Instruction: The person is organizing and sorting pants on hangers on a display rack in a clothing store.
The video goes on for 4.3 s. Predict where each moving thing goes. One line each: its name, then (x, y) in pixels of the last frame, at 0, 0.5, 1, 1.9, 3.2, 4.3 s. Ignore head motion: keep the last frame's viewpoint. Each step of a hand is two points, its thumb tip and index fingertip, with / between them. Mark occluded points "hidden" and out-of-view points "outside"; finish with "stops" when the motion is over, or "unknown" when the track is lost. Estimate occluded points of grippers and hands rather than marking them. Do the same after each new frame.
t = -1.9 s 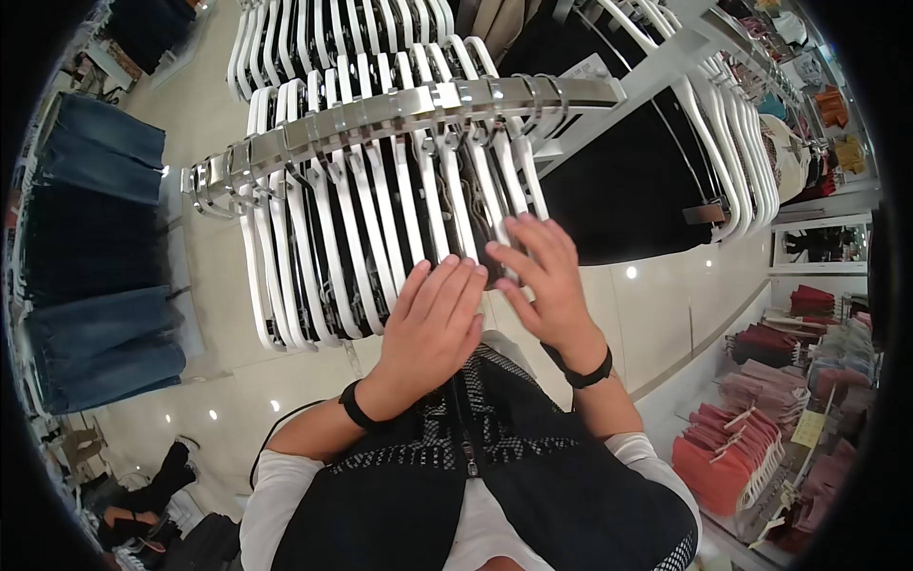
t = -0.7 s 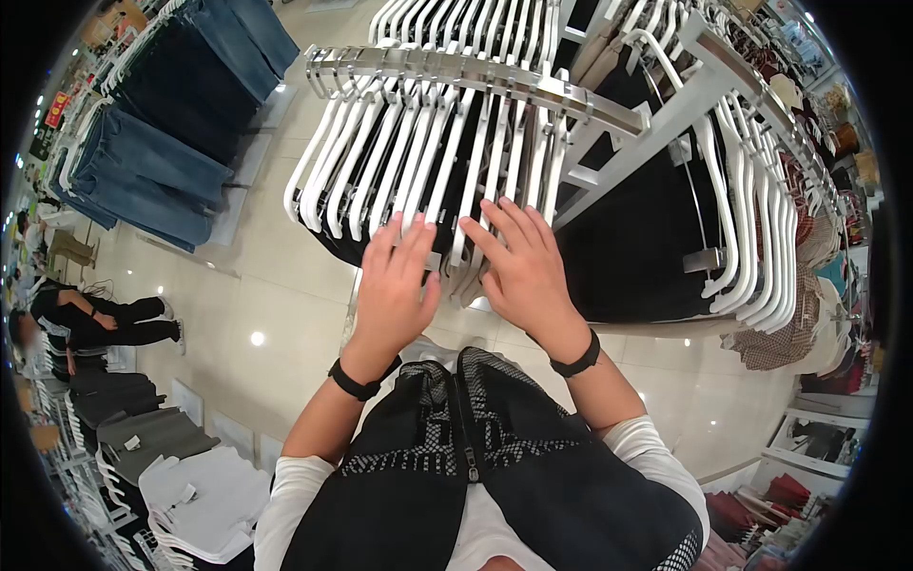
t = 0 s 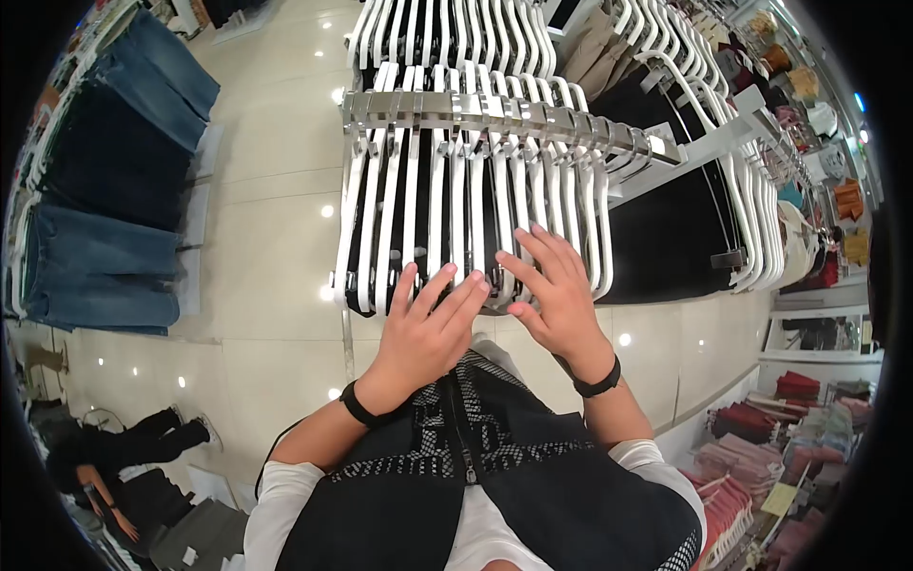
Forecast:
left hand: (458, 318)/(481, 286) (415, 305)/(428, 274) (388, 307)/(381, 265) (401, 344)/(398, 305) (398, 314)/(393, 257) (675, 323)/(681, 278)
right hand: (499, 307)/(502, 255) (455, 319)/(463, 270) (448, 336)/(446, 281) (402, 347)/(385, 294) (498, 331)/(521, 290) (666, 398)/(696, 375)

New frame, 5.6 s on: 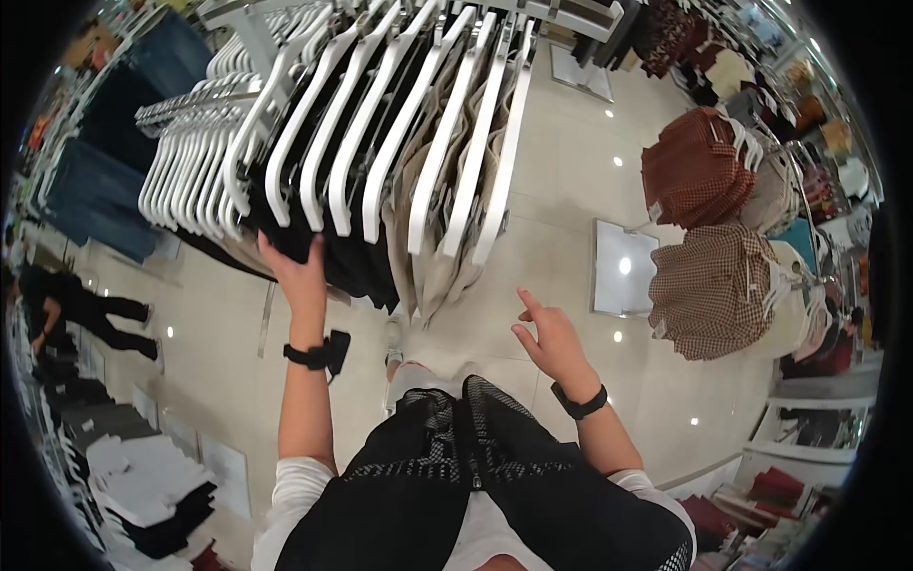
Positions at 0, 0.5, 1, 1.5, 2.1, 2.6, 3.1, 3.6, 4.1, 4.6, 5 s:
beige pants on white clip hanger: (488, 214) (488, 214) (526, 159) (506, 164) (484, 189) (478, 175) (511, 204) (458, 229) (487, 198) (509, 181) (538, 183)
left hand: (319, 237)/(262, 225) (346, 295)/(309, 273) (326, 274)/(321, 258) (360, 297)/(359, 283) (400, 278)/(385, 293) (445, 306)/(425, 293) (421, 283)/(416, 256) (443, 300)/(431, 279) (479, 297)/(482, 285) (486, 315)/(428, 252) (458, 276)/(401, 220)
right hand: (516, 332)/(520, 292) (512, 315)/(518, 276) (533, 233)/(563, 199) (452, 261)/(526, 210) (503, 290)/(517, 207) (500, 242)/(496, 173) (532, 210)/(514, 193) (598, 194)/(557, 177) (627, 209)/(581, 208) (581, 210)/(540, 209) (530, 206)/(509, 197)

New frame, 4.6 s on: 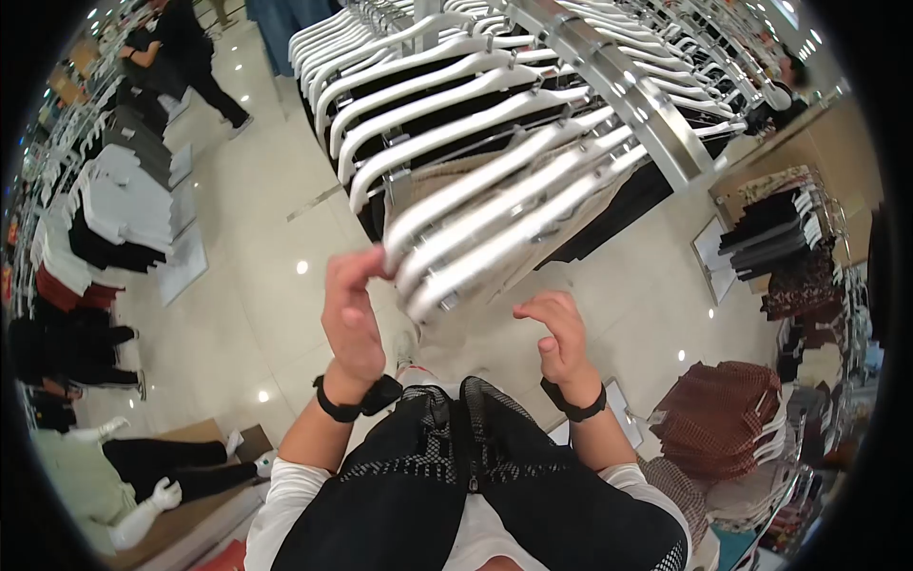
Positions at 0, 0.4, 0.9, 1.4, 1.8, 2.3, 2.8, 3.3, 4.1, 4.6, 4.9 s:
beige pants on white clip hanger: (514, 264) (553, 297) (559, 323) (503, 255) stops
left hand: (343, 321)/(373, 245) (375, 282)/(379, 206) (332, 204)/(334, 138) (351, 240)/(338, 227) (440, 378)/(427, 375) (429, 391)/(424, 389) (569, 271)/(564, 278) (653, 212)/(651, 206) (693, 91)/(665, 60) (698, 93)/(675, 71) (716, 65)/(709, 50)
right hand: (539, 342)/(518, 310) (507, 298)/(510, 278) (514, 301)/(515, 295) (591, 314)/(581, 302) (650, 328)/(643, 325) (676, 318)/(668, 312) (696, 227)/(696, 216) (750, 144)/(752, 134) unknown

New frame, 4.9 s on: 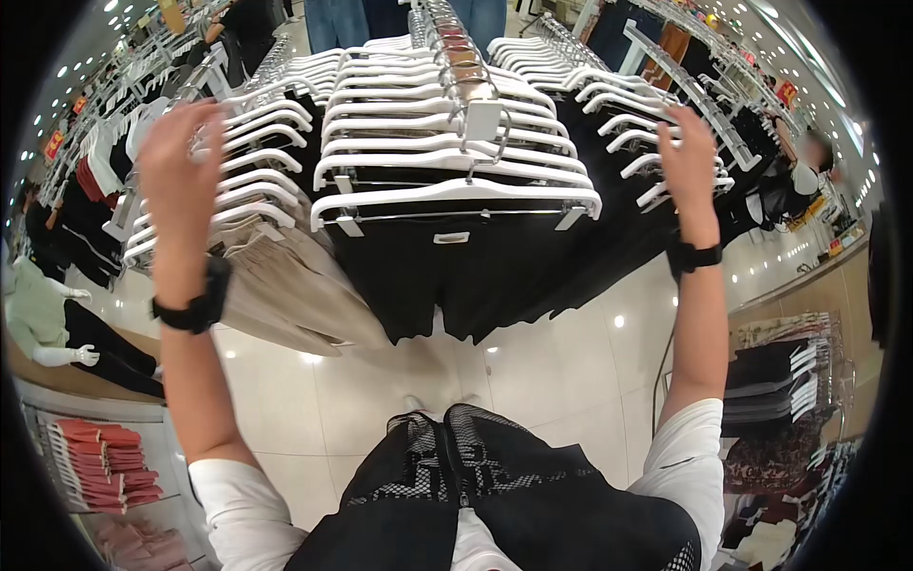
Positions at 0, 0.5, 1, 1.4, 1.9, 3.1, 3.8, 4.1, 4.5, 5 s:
left hand: (213, 118)/(211, 106) (107, 198)/(112, 186) (108, 209)/(115, 198) (106, 208)/(113, 198) (109, 206)/(112, 197) (107, 221)/(110, 204) stops
right hand: (661, 124)/(669, 109) (750, 141)/(750, 147) (750, 146)/(746, 143) (752, 146)/(748, 144) stops

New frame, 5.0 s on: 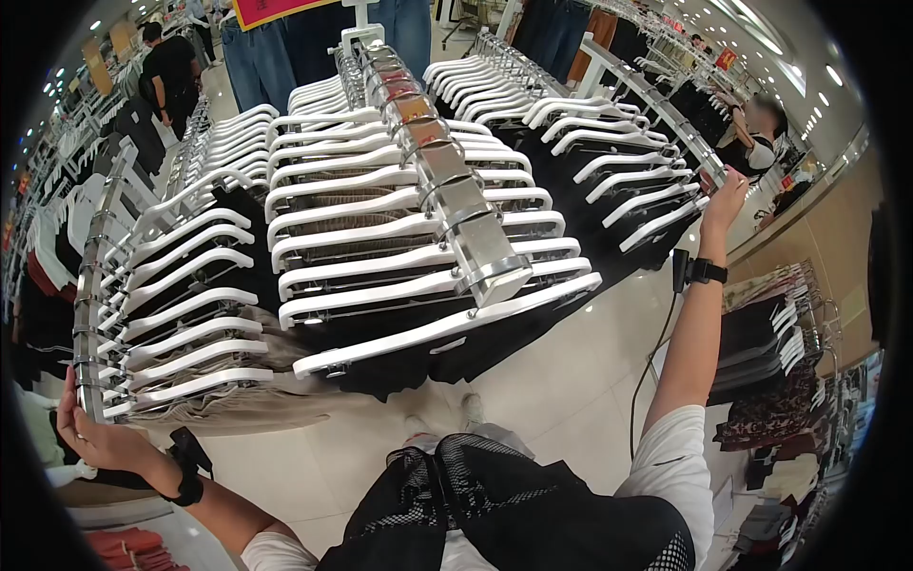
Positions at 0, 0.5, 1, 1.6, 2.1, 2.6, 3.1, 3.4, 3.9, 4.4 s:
black pants on white clip hanger: (449, 354) (449, 354) (446, 354) (433, 361) (438, 359) (432, 364) (431, 366) (433, 367) (440, 362) (446, 384)
left hand: (75, 409)/(70, 388) (92, 454)/(77, 444) (318, 390)/(277, 363) (385, 397)/(378, 392) (392, 408)/(385, 400) (392, 442)/(381, 423) (392, 433)/(379, 413) (394, 433)/(379, 411) (380, 461)/(388, 441) (394, 486)/(407, 459)
right hand: (731, 170)/(725, 166) (738, 203)/(746, 194) (599, 315)/(591, 269) (541, 332)/(536, 318) (525, 362)/(525, 349) (513, 403)/(506, 389) (510, 404)/(505, 395) (508, 408)/(506, 399) (529, 421)/(514, 401) (568, 417)/(540, 414)

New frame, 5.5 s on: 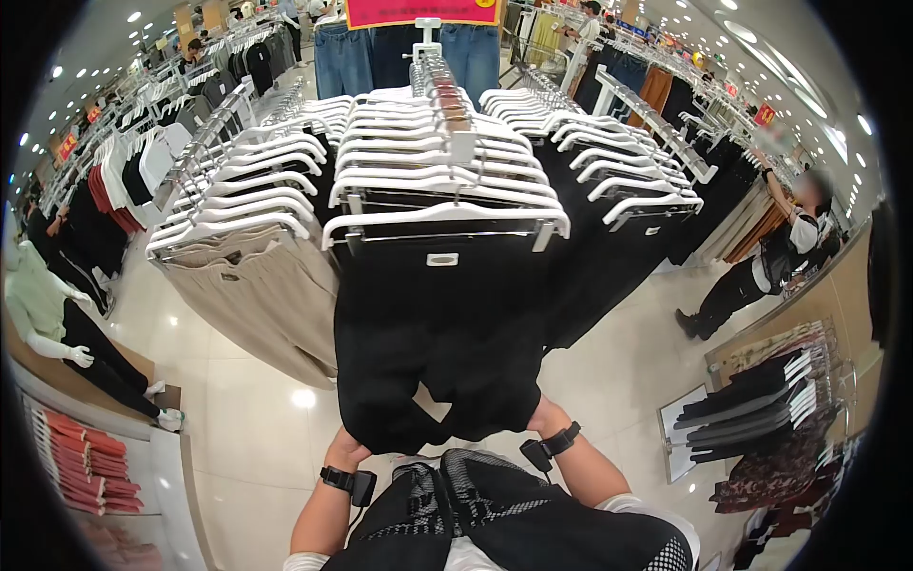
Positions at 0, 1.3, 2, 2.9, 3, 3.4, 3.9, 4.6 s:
black pants on white clip hanger: (439, 328) (444, 305) (455, 313) (455, 309) (448, 296) (413, 272) (422, 266) (466, 262)
left hand: (368, 403)/(389, 393) (382, 355)/(404, 351) (371, 371)/(402, 354) (346, 362)/(362, 359) (338, 352)/(354, 349) (323, 318)/(334, 301) (349, 245)/(348, 205) (384, 233)/(384, 215)
right hand: (502, 379)/(476, 382) (491, 350)/(468, 353) (519, 341)/(496, 339) (515, 329)/(514, 315) (523, 321)/(524, 307) (540, 297)/(562, 279) (532, 240)/(557, 211) (528, 210)/(522, 180)

